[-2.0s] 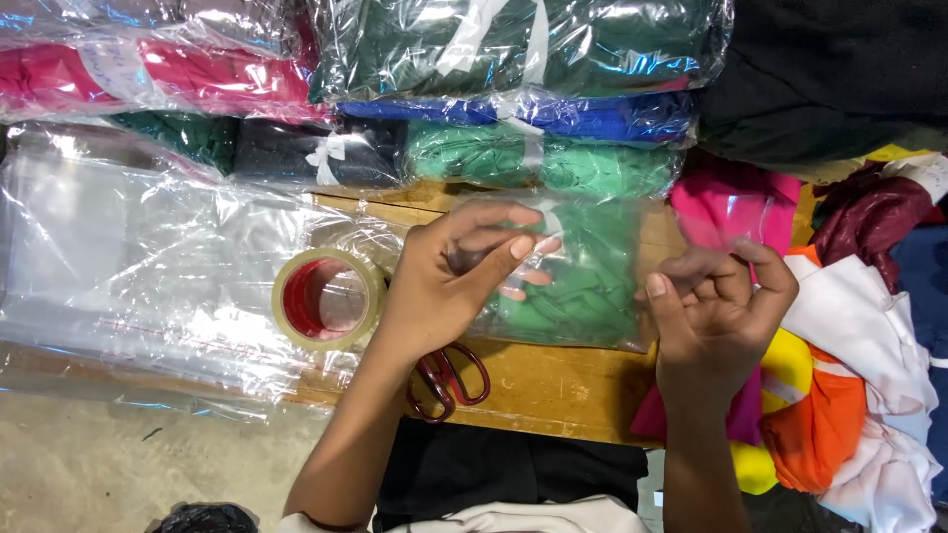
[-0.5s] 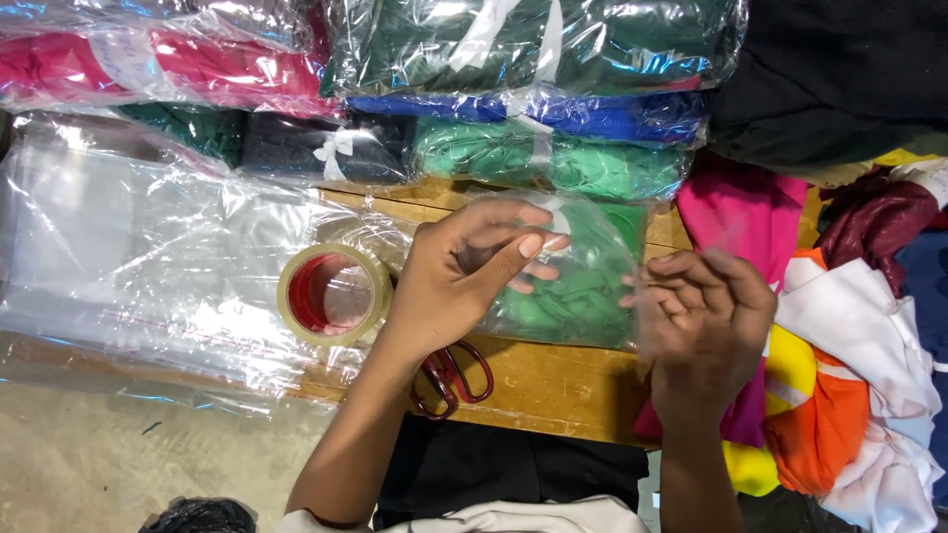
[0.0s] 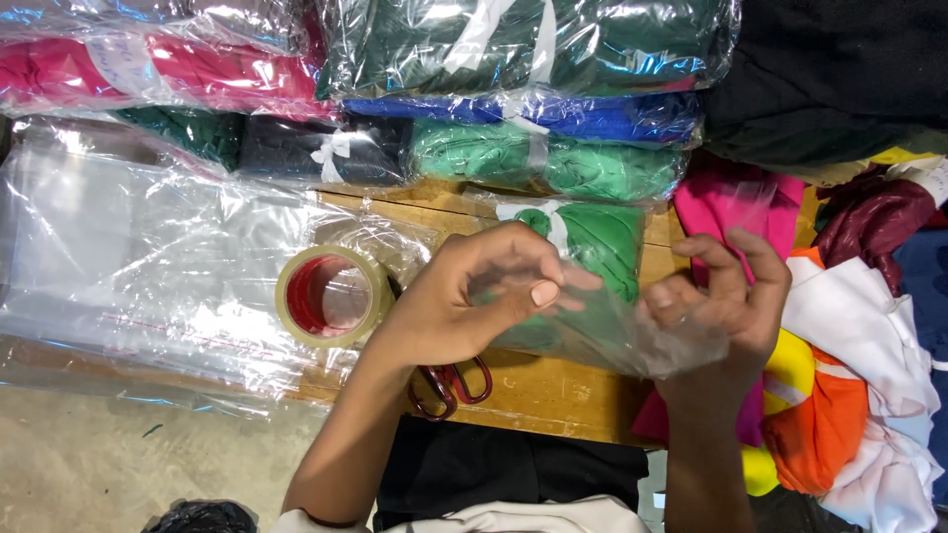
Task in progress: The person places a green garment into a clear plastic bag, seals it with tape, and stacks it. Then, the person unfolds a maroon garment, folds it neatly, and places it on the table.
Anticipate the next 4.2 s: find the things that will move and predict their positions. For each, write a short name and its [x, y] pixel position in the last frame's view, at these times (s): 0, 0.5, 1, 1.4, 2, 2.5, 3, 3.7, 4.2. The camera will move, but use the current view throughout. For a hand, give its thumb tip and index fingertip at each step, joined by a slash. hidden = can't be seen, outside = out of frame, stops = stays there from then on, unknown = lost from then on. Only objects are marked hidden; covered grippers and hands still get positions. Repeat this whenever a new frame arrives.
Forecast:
clear plastic bag with green garment: [578, 281] [575, 279] [568, 277] [558, 273] stops
left hand: [557, 293]/[560, 286] [534, 253]/[528, 257] [532, 256]/[547, 247] [541, 335]/[499, 324] [556, 358]/[535, 286] [487, 307]/[499, 275] [580, 381]/[566, 304] [577, 359]/[563, 313] [518, 354]/[503, 325]
right hand: [663, 292]/[727, 238] [671, 291]/[700, 266] [617, 319]/[679, 286] [607, 312]/[660, 275] [599, 322]/[633, 281] [627, 312]/[673, 274] [609, 329]/[643, 290] [590, 346]/[649, 287] [597, 310]/[649, 269]

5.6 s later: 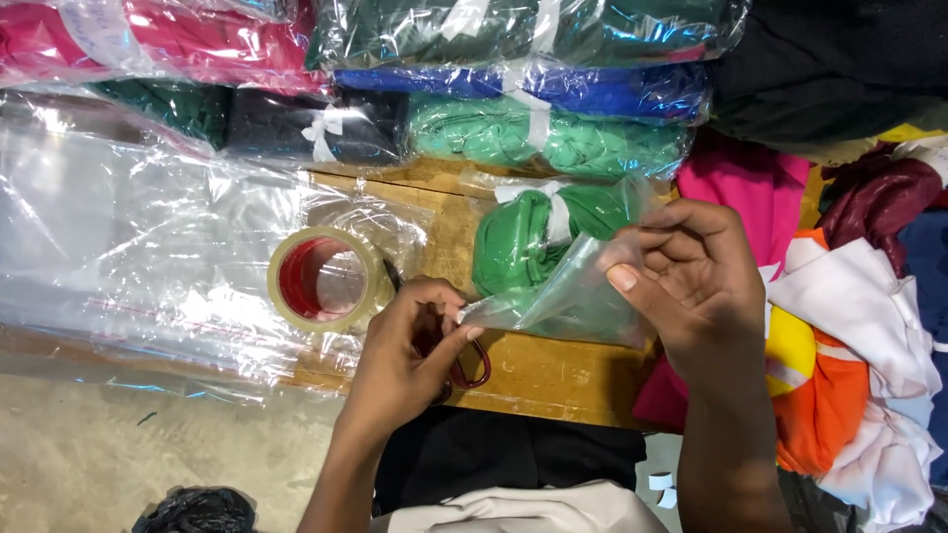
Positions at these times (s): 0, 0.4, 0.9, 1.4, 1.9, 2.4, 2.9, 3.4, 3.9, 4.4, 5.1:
left hand: [475, 330]/[458, 310] [475, 338]/[470, 312] [479, 340]/[481, 341] [484, 338]/[478, 336] [490, 325]/[490, 299] [525, 335]/[517, 289] [518, 329]/[529, 298] [506, 326]/[478, 283] [500, 328]/[485, 294] [496, 321]/[492, 307] [476, 320]/[468, 291]
right hand: [618, 274]/[655, 227] [616, 279]/[649, 233] [602, 285]/[626, 247] [604, 290]/[634, 239] [583, 336]/[624, 245] [593, 302]/[636, 239] [579, 292]/[611, 232] [580, 275]/[622, 226] [582, 270]/[624, 225] [585, 263]/[630, 226] [606, 247]/[646, 209]

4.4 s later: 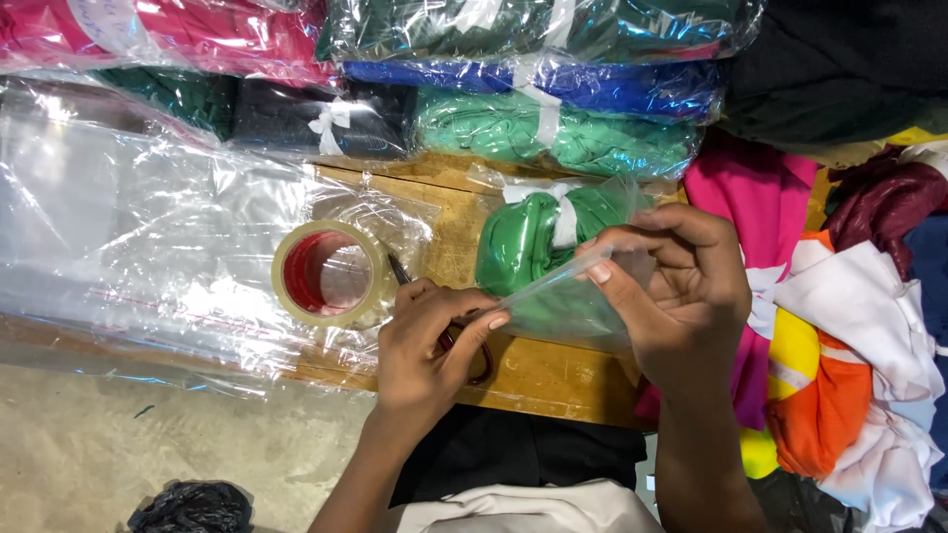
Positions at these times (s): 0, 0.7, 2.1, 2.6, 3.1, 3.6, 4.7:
clear plastic bag with green garment: [558, 261] [563, 260] [588, 262] [582, 260] [584, 256] stops
left hand: [503, 320]/[499, 306] [482, 318]/[475, 289] [560, 269]/[560, 244] [560, 269]/[563, 263] [566, 270]/[565, 250] [568, 263]/[573, 237] [561, 237]/[510, 226]
right hand: [594, 263]/[640, 226] [616, 247]/[657, 210] [654, 257]/[747, 203] [618, 281]/[690, 226] [626, 268]/[656, 215] [626, 298]/[681, 242] [647, 279]/[689, 254]

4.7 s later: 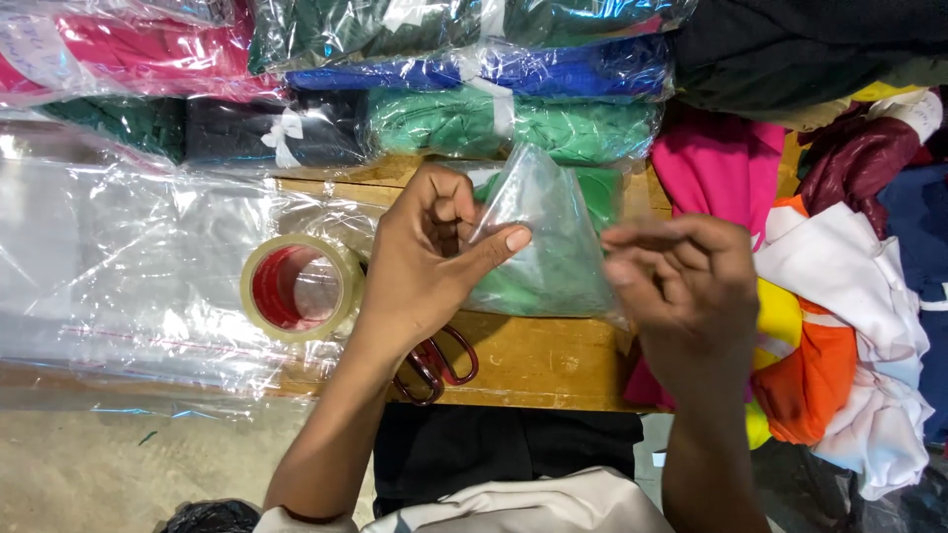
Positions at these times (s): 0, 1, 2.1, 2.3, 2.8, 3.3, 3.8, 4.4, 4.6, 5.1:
clear plastic bag with green garment: [545, 241] [540, 242] [556, 239] [559, 236] [562, 231] [568, 231] [556, 233] [561, 238] [559, 240] [553, 239]
left hand: [520, 231]/[468, 225] [525, 239]/[533, 211] [542, 209]/[537, 199] [538, 196]/[530, 185] [538, 175]/[536, 182] [534, 184]/[556, 166] [543, 200]/[540, 188] [524, 210]/[542, 198] [518, 205]/[534, 197] [512, 199]/[525, 194]
right hand: [615, 264]/[654, 235] [577, 289]/[644, 254] [576, 227]/[627, 205] [583, 226]/[641, 202] [589, 191]/[647, 169] [598, 190]/[657, 173] [595, 211]/[632, 175] [582, 205]/[585, 207] [592, 195]/[579, 203] [574, 196]/[561, 202]

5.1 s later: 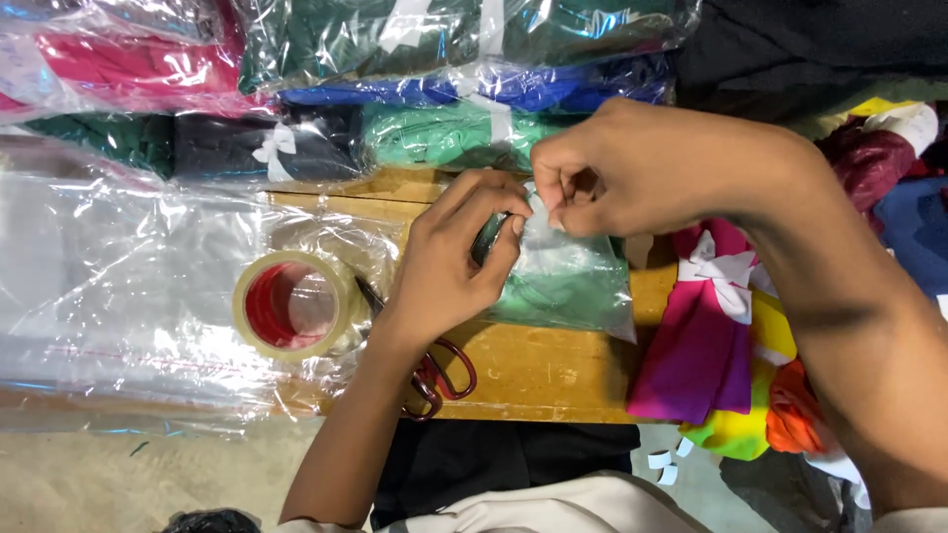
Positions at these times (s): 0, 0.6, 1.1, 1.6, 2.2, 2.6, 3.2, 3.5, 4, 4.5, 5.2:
clear plastic bag with green garment: [554, 264] [551, 263] [556, 266] [564, 265] [567, 266] [531, 276] [506, 258] [483, 284] stops
roll of clear tape with red core: [293, 303] [293, 303] [293, 303] [293, 303] [293, 303] [293, 303] [293, 303] [291, 305] [274, 297] [283, 288] [293, 284]
left hand: [511, 219]/[524, 214] [536, 226]/[523, 213] [538, 228]/[541, 207] [539, 230]/[545, 195] [532, 221]/[541, 176] [604, 358]/[625, 373] [384, 361]/[398, 362] [336, 336]/[291, 290] [275, 340]/[265, 330] [276, 351]/[267, 337] [287, 355]/[272, 329]
right hand: [574, 215]/[560, 220] [564, 208]/[570, 210] [560, 208]/[567, 192] [557, 210]/[570, 200] [596, 238]/[601, 169] [739, 381]/[688, 269] [528, 232]/[529, 177] [495, 255]/[479, 219] [343, 334]/[324, 280] [312, 330]/[305, 291] [345, 294]/[342, 289]

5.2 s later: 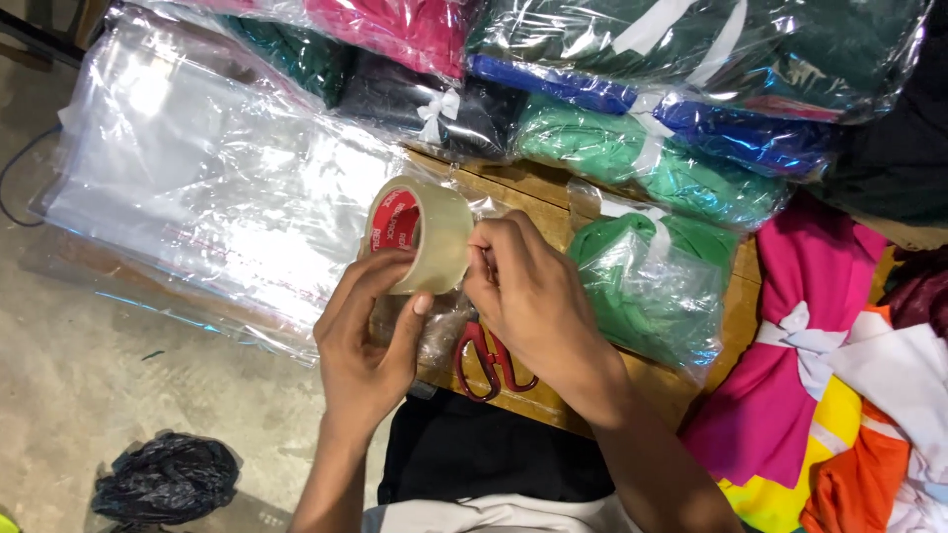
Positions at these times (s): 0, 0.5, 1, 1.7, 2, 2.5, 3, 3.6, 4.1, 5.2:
roll of clear tape with red core: [421, 235] [421, 244] [422, 248] [417, 264] [405, 273] [411, 278] [394, 282] [393, 279] [399, 288] [393, 297]
red-handled scissors: [486, 348] [486, 348] [486, 348] [486, 348] [486, 348] [486, 348] [486, 348] [476, 323] [519, 334] [484, 321]
left hand: [424, 294]/[415, 267] [409, 302]/[397, 280] [418, 297]/[394, 273] [417, 307]/[395, 254] [395, 296]/[378, 250] [403, 297]/[356, 278] [392, 288]/[372, 223] [383, 273]/[375, 215] [390, 272]/[387, 232] [415, 296]/[408, 250]
right hand: [475, 257]/[481, 251] [446, 286]/[453, 272] [475, 302]/[464, 304] [438, 266]/[435, 244] [415, 289]/[427, 272] [422, 242]/[436, 241] [406, 211]/[398, 191] [461, 363]/[493, 295] [524, 374]/[518, 312] [482, 406]/[472, 286]

